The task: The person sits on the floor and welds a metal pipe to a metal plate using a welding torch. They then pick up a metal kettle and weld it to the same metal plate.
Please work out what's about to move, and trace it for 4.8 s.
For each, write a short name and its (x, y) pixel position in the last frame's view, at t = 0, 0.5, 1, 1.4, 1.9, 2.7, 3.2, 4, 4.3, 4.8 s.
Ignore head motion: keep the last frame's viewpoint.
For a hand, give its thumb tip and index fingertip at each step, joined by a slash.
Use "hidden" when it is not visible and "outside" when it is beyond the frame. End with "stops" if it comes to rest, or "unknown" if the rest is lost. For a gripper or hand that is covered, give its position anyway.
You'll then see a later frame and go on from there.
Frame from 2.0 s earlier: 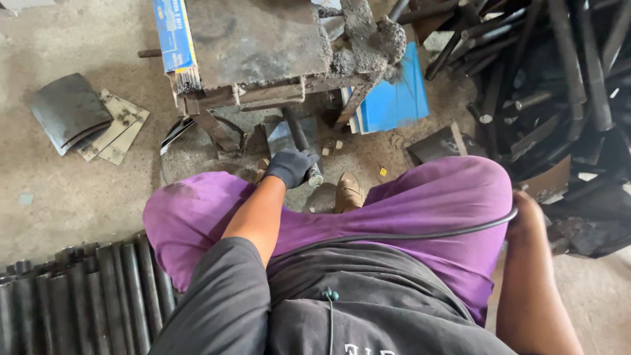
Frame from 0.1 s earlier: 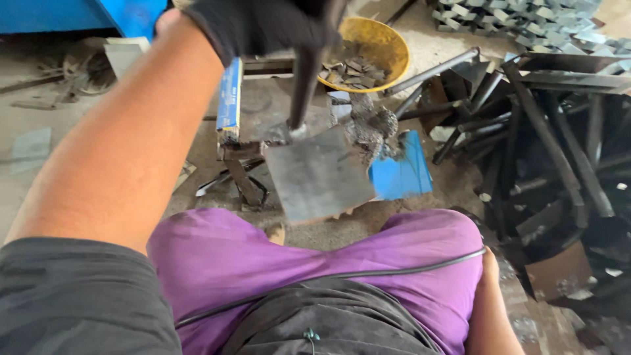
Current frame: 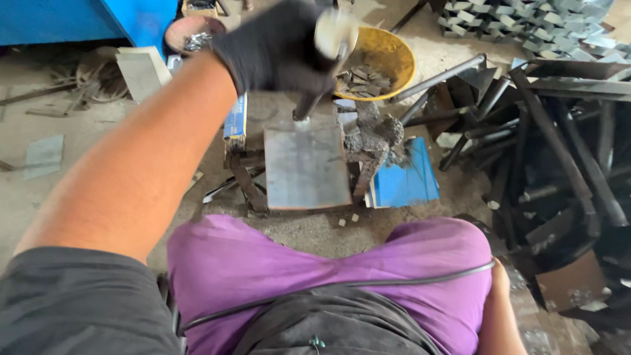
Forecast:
metal pipe with square plate (hoe): (309, 102) (296, 75) (287, 63) (310, 77) (332, 78) (304, 67) (294, 62) stops
small flat metal piece: hidden hidden hidden hidden hidden hidden (350, 175) (316, 166) (302, 162) (265, 158)
left hand: (325, 78)/(335, 59) (308, 86)/(317, 54) (268, 95)/(244, 39) (267, 157)/(261, 162) (272, 151)/(265, 153) (288, 140)/(287, 138) (334, 195)/(337, 183) (312, 171)/(314, 170) (300, 166)/(302, 163) (265, 166)/(266, 162)
right hand: (491, 249)/(476, 250) (547, 252)/(545, 257) (515, 177)/(518, 179) (428, 120)/(431, 118) (360, 75)/(366, 73) (362, 81)/(371, 81) (360, 176)/(364, 173) (507, 245)/(518, 267) (492, 252)/(479, 253) (573, 117)/(531, 113)

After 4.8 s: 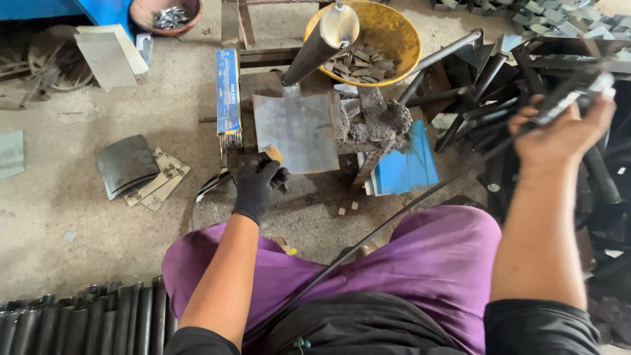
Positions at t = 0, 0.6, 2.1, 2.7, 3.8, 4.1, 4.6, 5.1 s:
small flat metal piece: (273, 154) (245, 165) (242, 166) (247, 164) (274, 112) (274, 100) (273, 101) hidden
welding electrode holder with cable: (562, 104) (423, 115) (339, 127) (336, 132) (362, 125) (356, 125) (352, 135) (349, 137)
left hand: (274, 161)/(275, 158) (250, 171)/(252, 174) (243, 172)/(245, 176) (245, 171)/(245, 173) (275, 119)/(270, 120) (277, 107)/(271, 107) stops
right hand: (601, 97)/(554, 94) (400, 131)/(427, 116) (327, 146)/(347, 125) (325, 151)/(343, 131) (369, 118)/(357, 129) (366, 120)/(355, 127) (361, 124)/(352, 133) (358, 128)/(349, 137)

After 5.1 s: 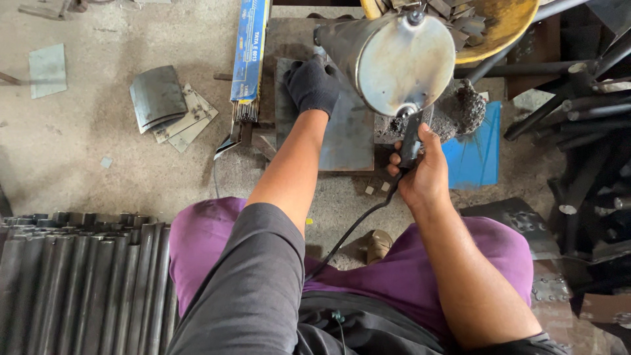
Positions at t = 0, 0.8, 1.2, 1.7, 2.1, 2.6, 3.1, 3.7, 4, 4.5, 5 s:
welding electrode holder with cable: (411, 136) (407, 135) (404, 137) (401, 137) (398, 129) (402, 135) (394, 136) (392, 139) (393, 135) (394, 133) (401, 135)
left hand: (330, 67)/(323, 66) (321, 66)/(320, 64) (325, 67)/(323, 68) (324, 68)/(322, 67) (337, 75)/(337, 74) (333, 77)/(333, 74) (333, 76)/(331, 72) (327, 75)/(324, 69) stops
right hand: (427, 127)/(411, 135) (414, 131)/(409, 137) (410, 132)/(404, 137) (407, 133)/(401, 127) (400, 136)/(402, 124) (406, 135)/(401, 131) (401, 138)/(392, 139) (399, 138)/(391, 144) (401, 138)/(392, 144) (402, 136)/(393, 142) (404, 137)/(397, 138)

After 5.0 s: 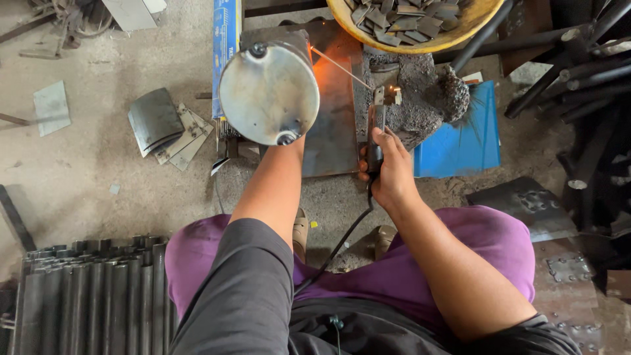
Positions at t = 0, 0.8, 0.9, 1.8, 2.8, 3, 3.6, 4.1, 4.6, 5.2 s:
metal pipe with square plate (hoe): (281, 59) (281, 59) (281, 59) (262, 77) (261, 76) (260, 72) (262, 75) (261, 74) stops
welding electrode holder with cable: (378, 128) (392, 133) (394, 129) (376, 101) (374, 106) (374, 103) (372, 105) stops
left hand: (302, 76)/(298, 68) (300, 88)/(294, 80) (288, 77)/(279, 65) (297, 81)/(279, 48) (300, 80)/(282, 53) (299, 77)/(282, 49) (300, 80)/(278, 47) (299, 79)/(281, 53) (297, 78)/(282, 58) (292, 79)/(282, 74)
right hand: (380, 131)/(375, 132) (399, 127)/(394, 129) (396, 129)/(401, 119) (356, 142)/(394, 101) (353, 142)/(390, 103) (353, 139)/(389, 102) (352, 141)/(387, 103) (355, 141)/(387, 104) (357, 139)/(388, 104) (354, 143)/(385, 106)

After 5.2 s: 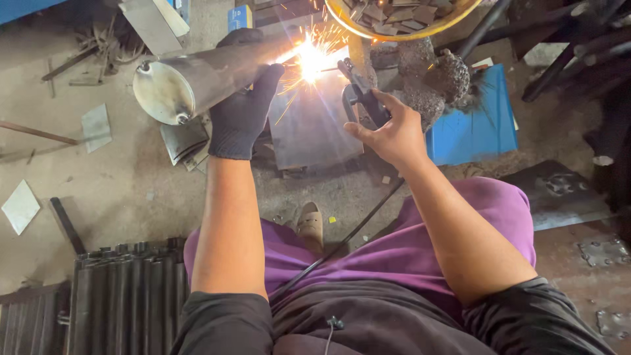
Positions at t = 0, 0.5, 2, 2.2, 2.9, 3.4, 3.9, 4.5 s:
metal pipe with square plate (hoe): (242, 66) (245, 65) (247, 71) (245, 70) (242, 68) (262, 53) (338, 31) (369, 15)
small flat metal piece: (290, 69) (290, 69) (290, 69) (290, 69) (290, 69) (290, 69) (319, 63) (320, 70)
welding electrode holder with cable: (363, 95) (362, 96) (368, 97) (368, 96) (369, 96) (413, 96) (378, 125) (327, 135)
left hand: (278, 71)/(271, 69) (283, 69)/(266, 46) (286, 72)/(273, 56) (286, 72)/(271, 51) (284, 72)/(268, 51) (288, 68)/(275, 51) (312, 148)/(308, 160) (347, 158)/(339, 171)
right hand: (348, 128)/(377, 90) (348, 132)/(378, 94) (353, 130)/(382, 93) (354, 130)/(382, 93) (355, 128)/(380, 94) (421, 99)/(413, 77) (392, 155)/(395, 117) (342, 156)/(334, 131)

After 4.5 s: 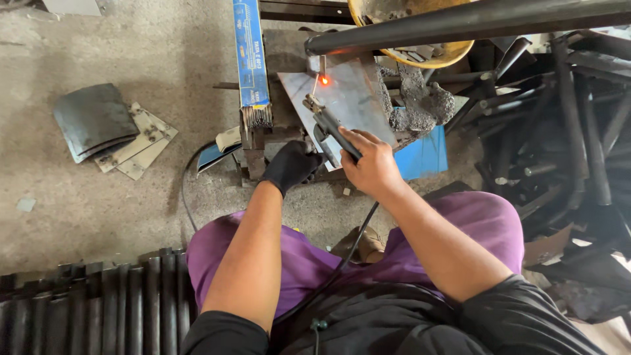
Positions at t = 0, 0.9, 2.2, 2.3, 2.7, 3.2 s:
right hand: (343, 152)/(342, 127) (334, 150)/(332, 127) stops

